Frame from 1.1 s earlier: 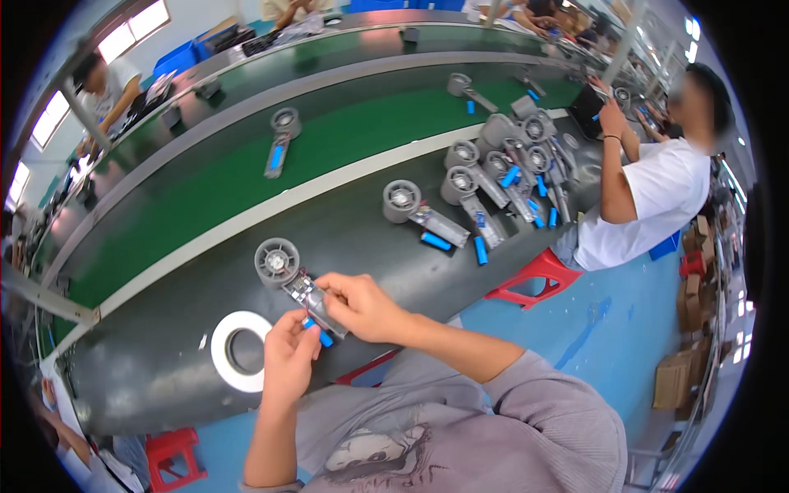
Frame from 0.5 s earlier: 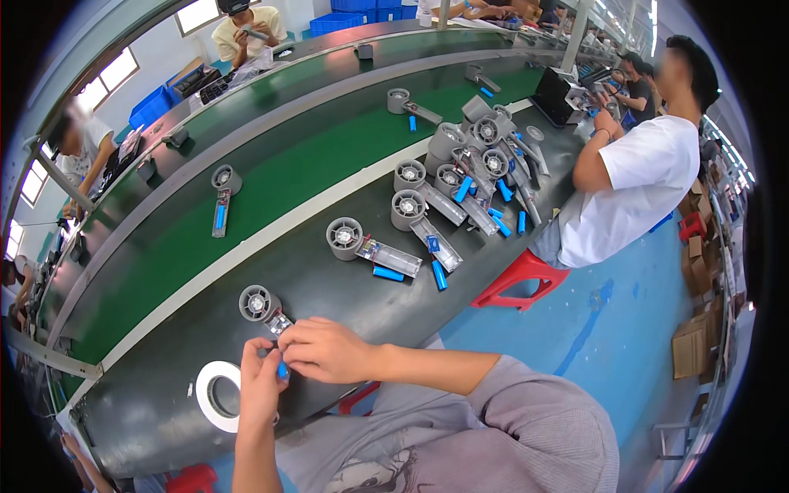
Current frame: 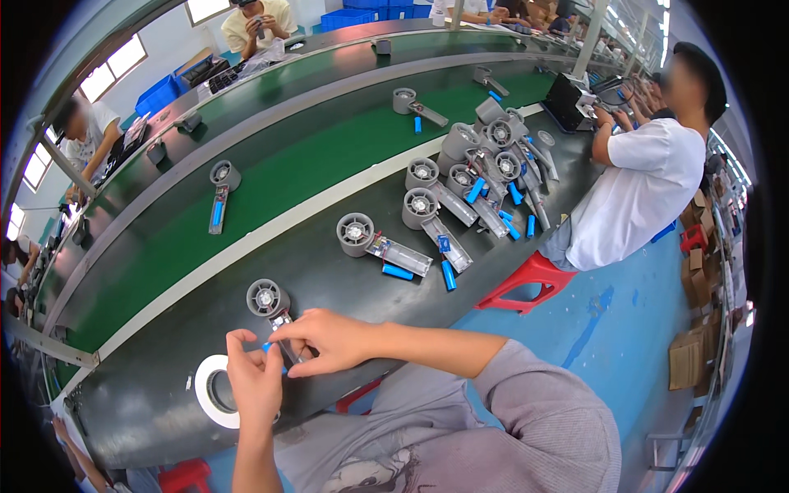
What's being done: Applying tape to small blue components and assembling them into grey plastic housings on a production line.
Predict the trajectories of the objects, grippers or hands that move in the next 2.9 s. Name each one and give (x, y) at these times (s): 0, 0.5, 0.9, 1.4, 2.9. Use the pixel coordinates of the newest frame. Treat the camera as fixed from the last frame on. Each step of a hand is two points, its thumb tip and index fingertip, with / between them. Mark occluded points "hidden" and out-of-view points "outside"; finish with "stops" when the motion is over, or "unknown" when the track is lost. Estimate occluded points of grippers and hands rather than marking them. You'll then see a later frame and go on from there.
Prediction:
blue cylindrical battery: (275, 357) (293, 350) (299, 350) (299, 352) (323, 350)
white tape roll: (226, 391) (226, 391) (234, 393) (259, 377) (269, 394)
left hand: (272, 346)/(255, 339) (280, 348)/(262, 333) (266, 426)/(244, 405) (295, 415)/(271, 393) (295, 301)/(276, 272)
right hand: (297, 373)/(270, 339) (316, 366)/(287, 333) (320, 367)/(289, 334) (318, 369)/(287, 335) (346, 359)/(315, 333)

